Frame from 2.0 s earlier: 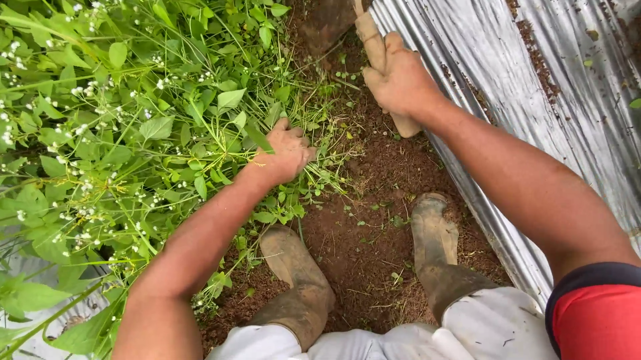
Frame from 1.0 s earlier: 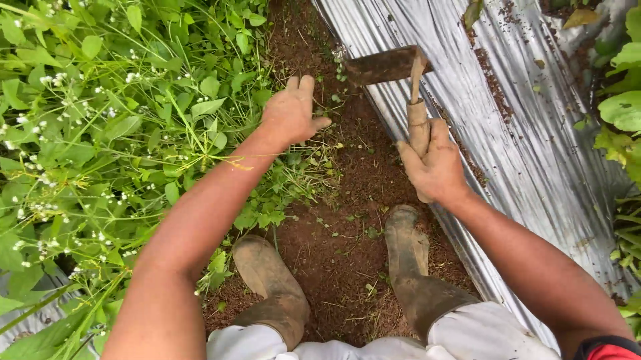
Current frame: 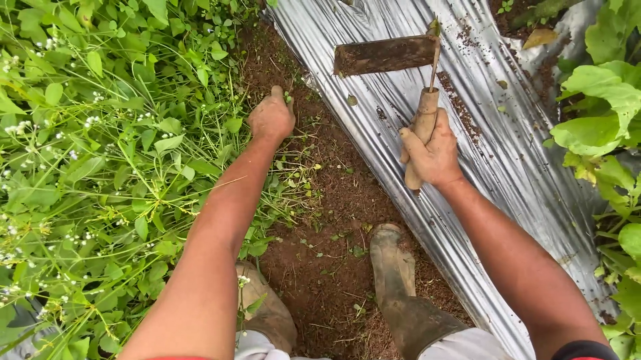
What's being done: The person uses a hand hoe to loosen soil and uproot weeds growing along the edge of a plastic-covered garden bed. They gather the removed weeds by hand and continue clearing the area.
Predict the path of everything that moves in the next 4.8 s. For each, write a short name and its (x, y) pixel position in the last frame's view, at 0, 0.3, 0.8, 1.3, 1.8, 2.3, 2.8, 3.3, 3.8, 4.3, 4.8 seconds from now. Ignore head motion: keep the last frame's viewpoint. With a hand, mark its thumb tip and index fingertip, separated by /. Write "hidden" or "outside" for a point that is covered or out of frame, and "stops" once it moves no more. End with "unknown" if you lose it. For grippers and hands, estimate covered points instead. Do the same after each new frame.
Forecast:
hand hoe with wooden handle: (430, 90) (429, 89) (426, 91) (428, 93) (435, 109) (334, 192) (340, 234) (305, 249) (310, 199) (315, 210) (320, 222)
bunch of uprooted weeds: (198, 180) (198, 180) (198, 180) (198, 180) (212, 199) (178, 218) (171, 220) (171, 210) (167, 215) stops
left hand: (294, 103)/(281, 103) (315, 132)/(304, 123) (327, 175)/(322, 171) (325, 192)/(318, 186) (242, 228)/(268, 212) (222, 240)/(246, 230) (206, 234)/(236, 225) (221, 228)/(260, 212) (214, 228)/(231, 225) (216, 222)/(222, 222) (209, 226)/(224, 223)
right hand: (399, 130)/(414, 124) (399, 131)/(411, 123) (397, 134)/(410, 125) (398, 135)/(413, 127) (410, 129)/(423, 126) (313, 213)/(323, 211) (318, 244)/(328, 243) (282, 260)/(290, 260) (294, 217)/(303, 217) (294, 227)/(304, 225) (298, 237)/(308, 236)

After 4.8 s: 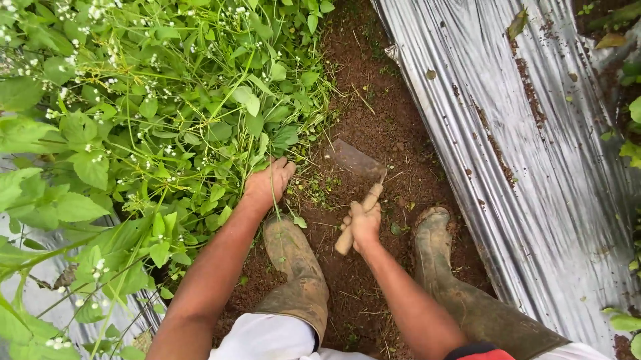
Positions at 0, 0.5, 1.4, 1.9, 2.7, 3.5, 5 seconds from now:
hand hoe with wooden handle: (375, 187) (382, 183) (374, 165) (376, 121) (377, 168) (389, 134) (349, 154)
bunch of uprooted weeds: (260, 145) (258, 141) (251, 139) (250, 138) (248, 135) (247, 139) (250, 125)
left hand: (275, 173)/(287, 173) (273, 174)/(284, 172) (269, 171)/(279, 166) (266, 172)/(278, 167) (267, 171)/(278, 167) (265, 170)/(277, 167) (277, 153)/(280, 153)
right hand: (352, 198)/(360, 200) (355, 200)/(364, 201) (351, 172)/(361, 171) (354, 137)/(366, 135) (355, 184)/(365, 185) (357, 150)/(369, 149) (334, 170)/(343, 167)

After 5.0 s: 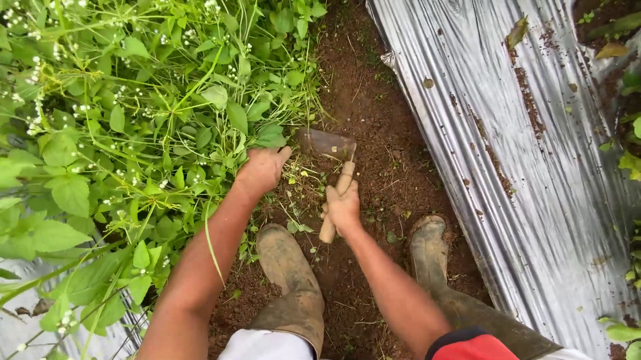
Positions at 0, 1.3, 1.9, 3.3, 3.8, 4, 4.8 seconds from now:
hand hoe with wooden handle: (348, 166) (373, 145) (377, 106) (344, 184) (392, 141) (359, 106) (357, 181)
bunch of uprooted weeds: (245, 135) (231, 133) (228, 132) (256, 131) (253, 140) (248, 144) (239, 156)
left hand: (273, 164)/(276, 164) (265, 174)/(263, 166) (262, 176)/(259, 167) (280, 173)/(315, 152) (280, 176)/(286, 174) (281, 181)/(289, 173) (272, 193)/(274, 196)
right hand: (332, 183)/(341, 179) (349, 167)/(358, 164) (348, 127)/(362, 125) (321, 202)/(328, 198) (362, 159)/(371, 156) (342, 127)/(352, 125) (341, 198)/(349, 195)

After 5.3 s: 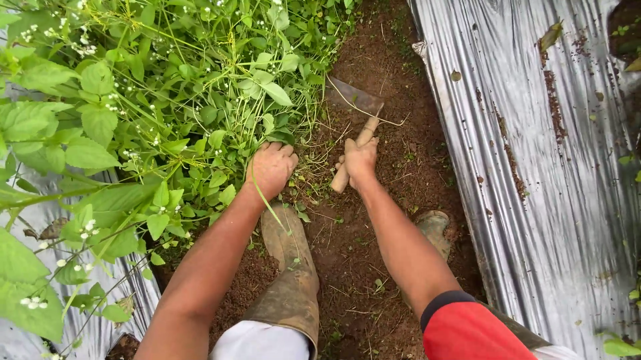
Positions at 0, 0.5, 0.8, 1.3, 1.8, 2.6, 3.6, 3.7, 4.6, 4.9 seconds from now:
hand hoe with wooden handle: (372, 121) (395, 169) (340, 208) (409, 189) (400, 180) (382, 153) (389, 141) (365, 164) (379, 158) (364, 184)
bunch of uprooted weeds: (260, 125) (264, 133) (290, 139) (261, 139) (246, 143) (245, 145) (244, 144) (245, 146) stops
left hand: (287, 162)/(287, 165) (285, 172)/(291, 173) (305, 181)/(340, 174) (276, 183)/(277, 185) (265, 183)/(265, 188) (262, 182)/(264, 186) (263, 183)/(264, 186) (262, 181)/(263, 186) (265, 180)/(266, 181) (265, 181)/(276, 170)
right hand: (350, 142)/(361, 141) (365, 182)/(375, 182) (322, 227)/(330, 224) (375, 200)/(383, 203) (368, 187)/(368, 192) (353, 167)/(363, 166) (361, 171)/(370, 165) (360, 185)/(369, 178) (379, 188)/(383, 177) (370, 213)/(373, 202)

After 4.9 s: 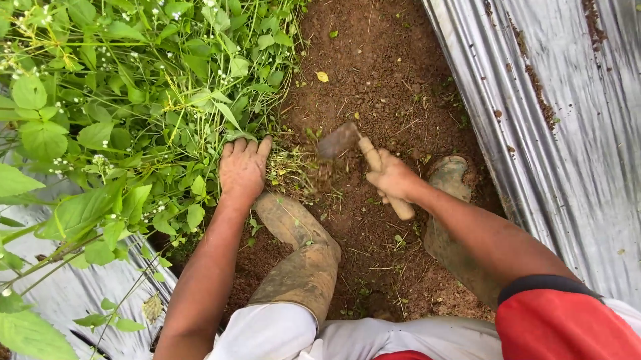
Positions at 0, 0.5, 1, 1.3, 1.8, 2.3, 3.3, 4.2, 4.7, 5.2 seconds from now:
hand hoe with wooden handle: (365, 145) (396, 88) (348, 83) (366, 56) (347, 81) (371, 75) (323, 162) (399, 212) (306, 208) (341, 171)
bunch of uprooted weeds: (232, 124) (209, 97) (213, 105) (209, 104) (208, 107) (210, 113) (224, 105) (200, 219) (176, 217) (223, 211)
left hand: (259, 161)/(269, 147) (227, 139)/(233, 138) (231, 145)/(236, 143) (231, 146)/(235, 144) (231, 147)/(233, 147) (231, 151)/(235, 151) (239, 144)/(278, 124) (228, 263)/(233, 251) (202, 256)/(213, 246) (269, 239)/(263, 225)
right hand: (376, 175)/(378, 162) (373, 125)/(380, 115) (334, 122)/(343, 115) (340, 105)/(351, 97) (333, 130)/(340, 119) (337, 124)/(346, 116) (313, 205)/(322, 196) (357, 228)/(360, 234) (292, 249)/(300, 242) (324, 202)/(338, 195)

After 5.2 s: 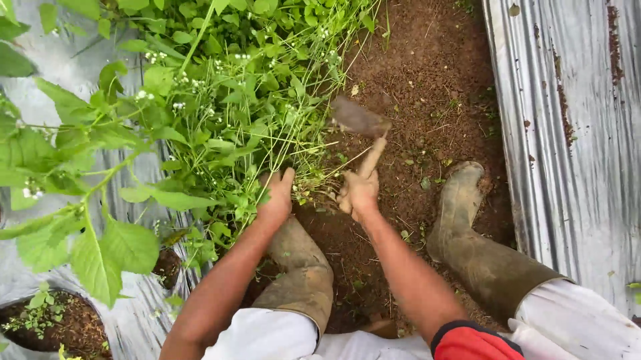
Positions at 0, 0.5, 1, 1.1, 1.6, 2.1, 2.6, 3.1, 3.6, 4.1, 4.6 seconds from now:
hand hoe with wooden handle: (379, 143) (378, 126) (401, 85) (375, 102) (370, 112) (385, 83) (400, 58) (367, 60) (345, 65) (371, 48) (342, 127)
left hand: (291, 194)/(288, 180) (280, 169)/(272, 181) (280, 170)/(272, 180) (282, 167)/(274, 177) (297, 185)/(286, 191) (293, 200)/(292, 194) (289, 206)/(293, 196) (284, 204)/(291, 193) (280, 201)/(288, 189) (278, 197)/(288, 186) (282, 148)/(326, 137)
right hand: (356, 169)/(367, 168) (365, 168)/(373, 159) (389, 135)/(396, 123) (374, 148)/(380, 138) (366, 158)/(373, 146) (376, 133)/(383, 121) (371, 110)/(379, 98) (355, 109)/(361, 98) (347, 111)/(350, 99) (356, 103)/(359, 91) (340, 167)/(341, 155)

